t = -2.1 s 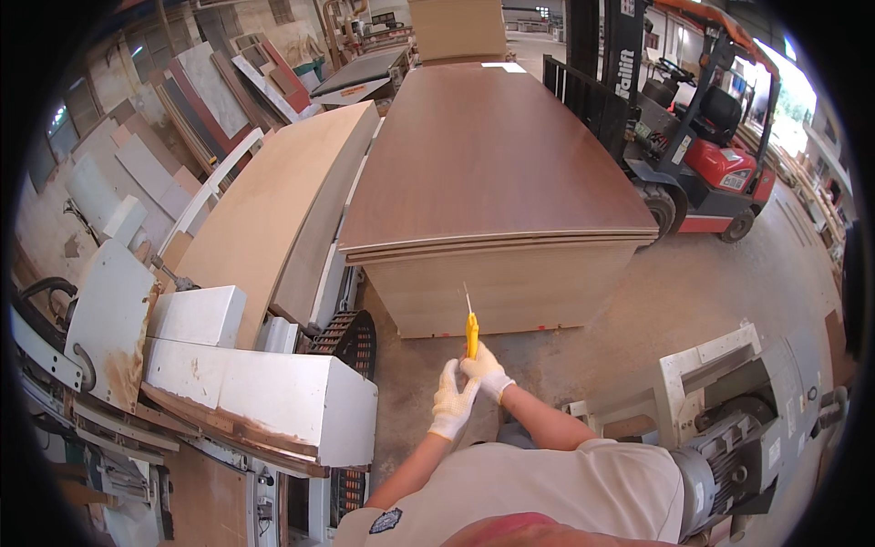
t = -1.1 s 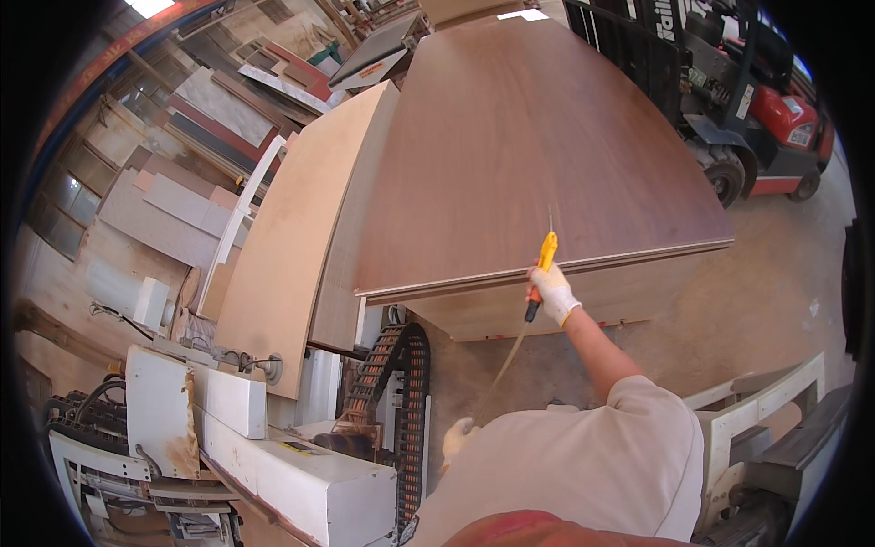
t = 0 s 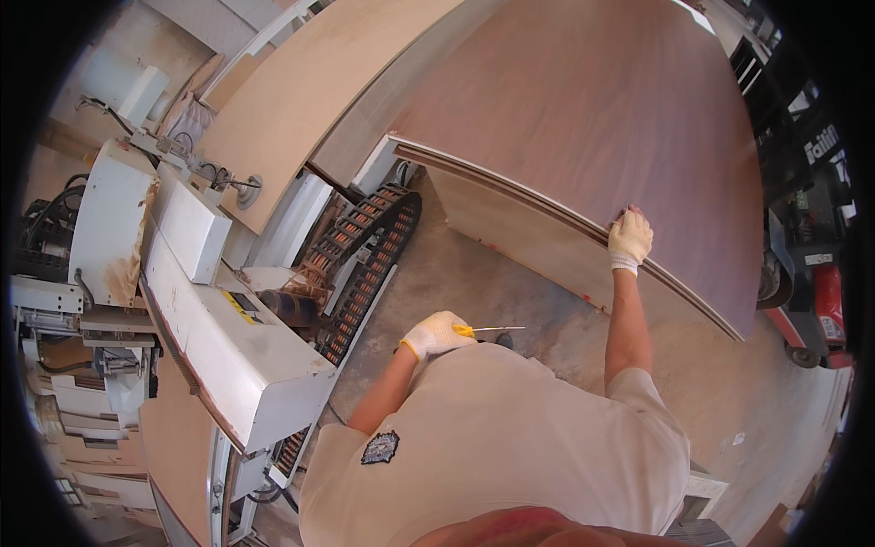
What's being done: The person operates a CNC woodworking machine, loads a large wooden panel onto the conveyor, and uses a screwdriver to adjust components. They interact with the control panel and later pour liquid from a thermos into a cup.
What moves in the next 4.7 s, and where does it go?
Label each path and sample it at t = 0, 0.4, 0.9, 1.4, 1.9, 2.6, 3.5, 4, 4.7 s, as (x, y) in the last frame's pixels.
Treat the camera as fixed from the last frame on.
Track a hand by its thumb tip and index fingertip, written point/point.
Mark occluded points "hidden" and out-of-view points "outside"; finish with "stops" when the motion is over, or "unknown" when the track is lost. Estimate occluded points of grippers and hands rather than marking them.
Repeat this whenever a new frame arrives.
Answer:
yellow air blow gun: (462, 331) (389, 196) (467, 156) (498, 180) (472, 177) (421, 162) (446, 147) (448, 181) (388, 198)
left hand: (472, 342)/(464, 340) (406, 196)/(393, 209) (485, 166)/(468, 175) (512, 185)/(497, 199) (488, 177)/(480, 189) (434, 163)/(430, 169) (457, 151)/(448, 158) (460, 180)/(455, 191) (390, 186)/(388, 189)
right hand: (621, 219)/(625, 211) (621, 202)/(625, 193) (623, 164)/(627, 157) (611, 134)/(611, 130) (563, 106)/(562, 114) (503, 95)/(502, 99) (525, 191)/(523, 194) (501, 183)/(500, 188) (410, 201)/(391, 190)

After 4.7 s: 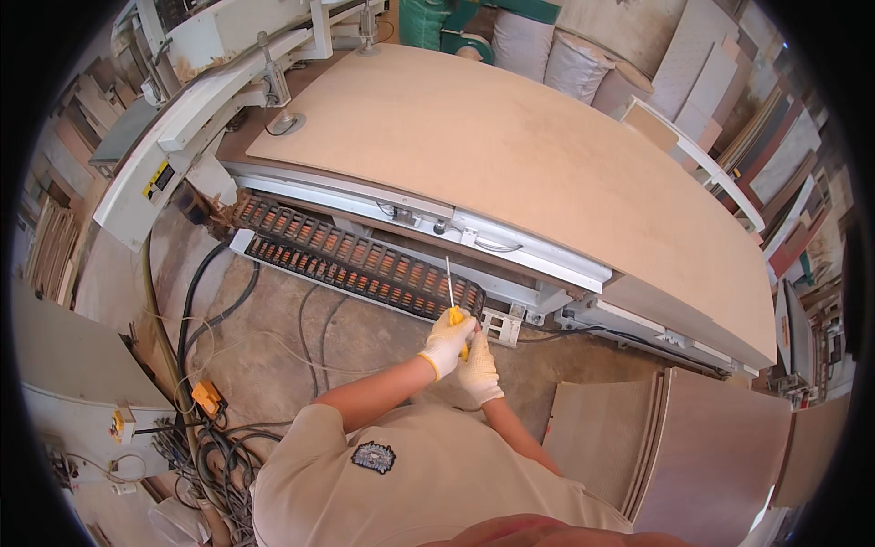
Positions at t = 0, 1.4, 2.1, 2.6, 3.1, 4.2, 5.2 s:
yellow air blow gun: (457, 320) (447, 259) (577, 312) (527, 240) (412, 191) (316, 176) (361, 179)
left hand: (473, 320)/(470, 318) (343, 350)/(340, 349) (371, 326)/(369, 325) (354, 323)/(349, 321) (302, 334)/(295, 337) (305, 276)/(302, 282) (315, 255)/(316, 260)
right hand: (459, 354)/(474, 323) (435, 274)/(437, 269) (557, 317)/(561, 313) (512, 249)/(516, 247) (402, 203)/(406, 202) (310, 186)/(312, 186) (348, 187)/(349, 188)

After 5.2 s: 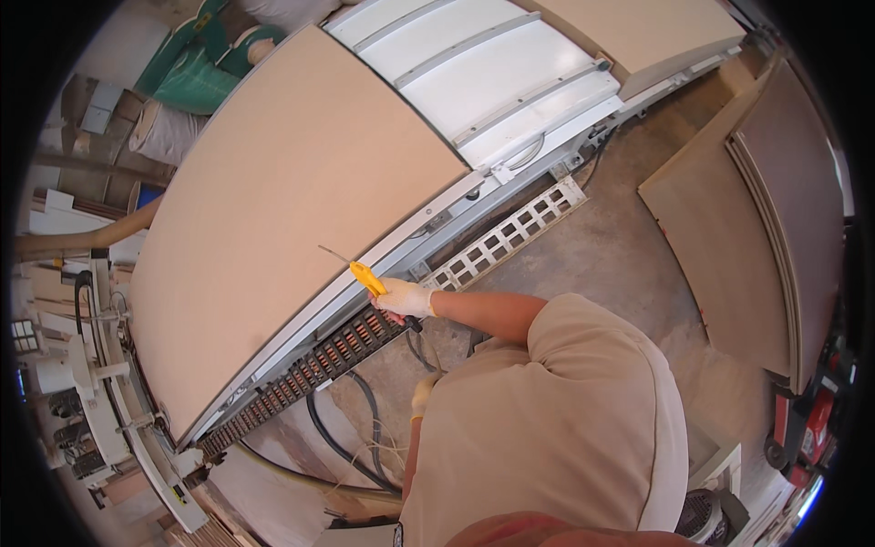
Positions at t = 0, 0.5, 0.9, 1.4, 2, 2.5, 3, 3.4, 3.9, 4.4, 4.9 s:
yellow air blow gun: (368, 279) (483, 352) (522, 375) (623, 309) (626, 329) (638, 340) (633, 382) (621, 353) (525, 415) (475, 362) (445, 280)
left hand: (447, 379)/(444, 376) (507, 345)/(497, 336) (541, 360)/(523, 366) (635, 313)/(619, 318) (640, 336)/(630, 343) (649, 335)/(634, 340) (645, 377)/(634, 385) (639, 354)/(630, 359) (545, 383)/(526, 378) (481, 346)/(477, 334) (455, 260)/(454, 266)
right hand: (375, 305)/(373, 303) (502, 366)/(487, 348) (627, 284)/(625, 277) (729, 287)/(726, 285) (704, 119)/(700, 110) (703, 123)/(702, 119) (707, 132)/(704, 122) (649, 306)/(638, 300) (539, 431)/(525, 418) (489, 373)/(479, 357) (475, 170)/(479, 170)

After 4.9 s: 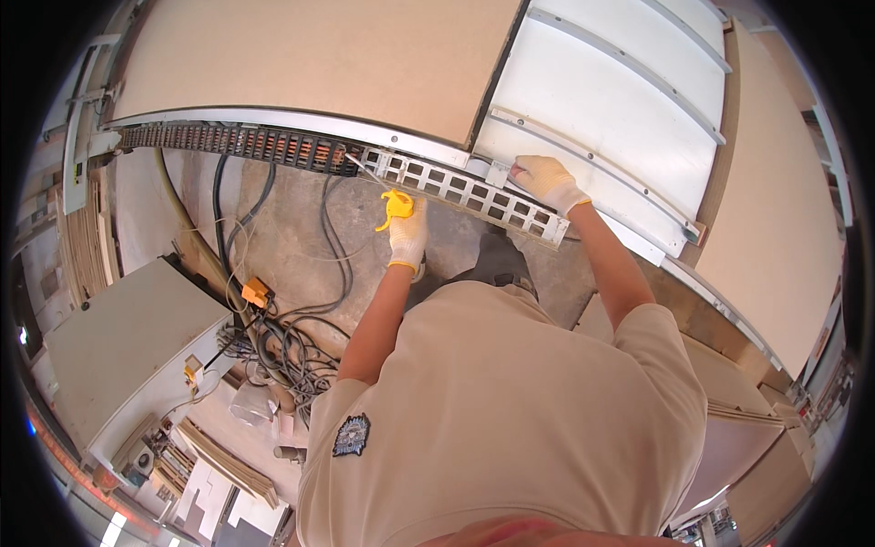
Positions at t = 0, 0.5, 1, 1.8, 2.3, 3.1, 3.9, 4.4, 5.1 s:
yellow air blow gun: (396, 206) (411, 157) (418, 150) (297, 261) (192, 220) (167, 270) (114, 236) (93, 216) (89, 243)
left hand: (420, 202)/(415, 203) (436, 152)/(435, 165) (441, 147)/(441, 158) (295, 268)/(292, 268) (192, 231)/(196, 230) (166, 264)/(173, 270) (114, 235)/(116, 239) (93, 216)/(96, 219) (87, 241)/(91, 243)
right hand: (513, 174)/(517, 174) (493, 141)/(497, 141) (443, 112)/(441, 96) (449, 94)/(457, 80) (315, 75)/(335, 64) (148, 185)/(151, 184) (134, 173)/(138, 174) (129, 191)/(132, 191) (90, 208)/(92, 209)

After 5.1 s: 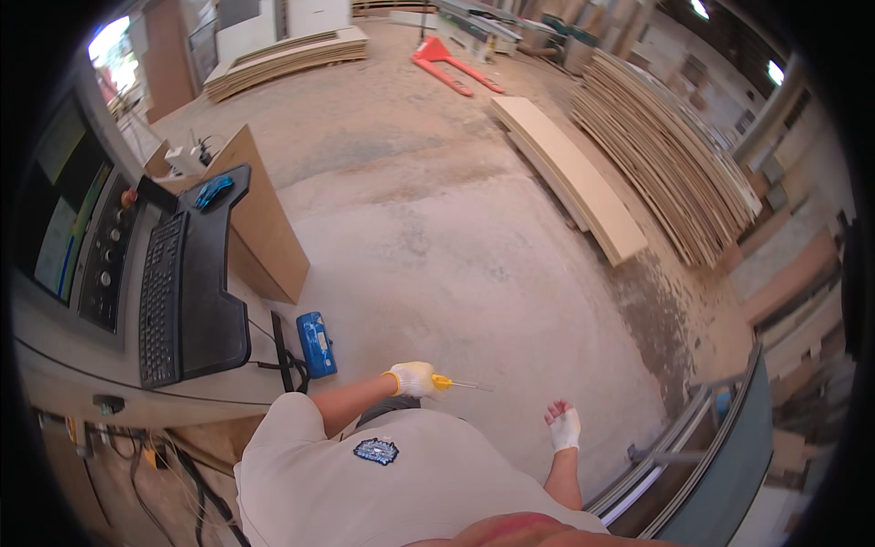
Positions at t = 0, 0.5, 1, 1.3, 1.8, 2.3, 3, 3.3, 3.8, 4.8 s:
yellow air blow gun: (440, 382) (363, 318) (352, 288) (352, 295) (315, 249) (289, 249) (297, 253) (299, 250) stops
blue and black computer mouse: (213, 191) (213, 191) (213, 191) (200, 230) (203, 228) (209, 225) stops
left hand: (443, 397)/(427, 389) (378, 324)/(371, 332) (358, 286)/(350, 290) (357, 287)/(349, 293) (322, 260)/(319, 252) (294, 264)/(295, 255) (296, 267)/(300, 260) (298, 260)/(299, 259) (300, 263)/(302, 261) (302, 267)/(303, 263)
right hand: (563, 405)/(557, 404) (407, 220)/(405, 224) (215, 197)/(198, 187) (213, 215)/(193, 214) (216, 213)/(199, 215) (221, 210)/(201, 211) (224, 208)/(201, 209) (221, 208)/(197, 204) (220, 209)/(204, 209) (224, 207)/(206, 209)

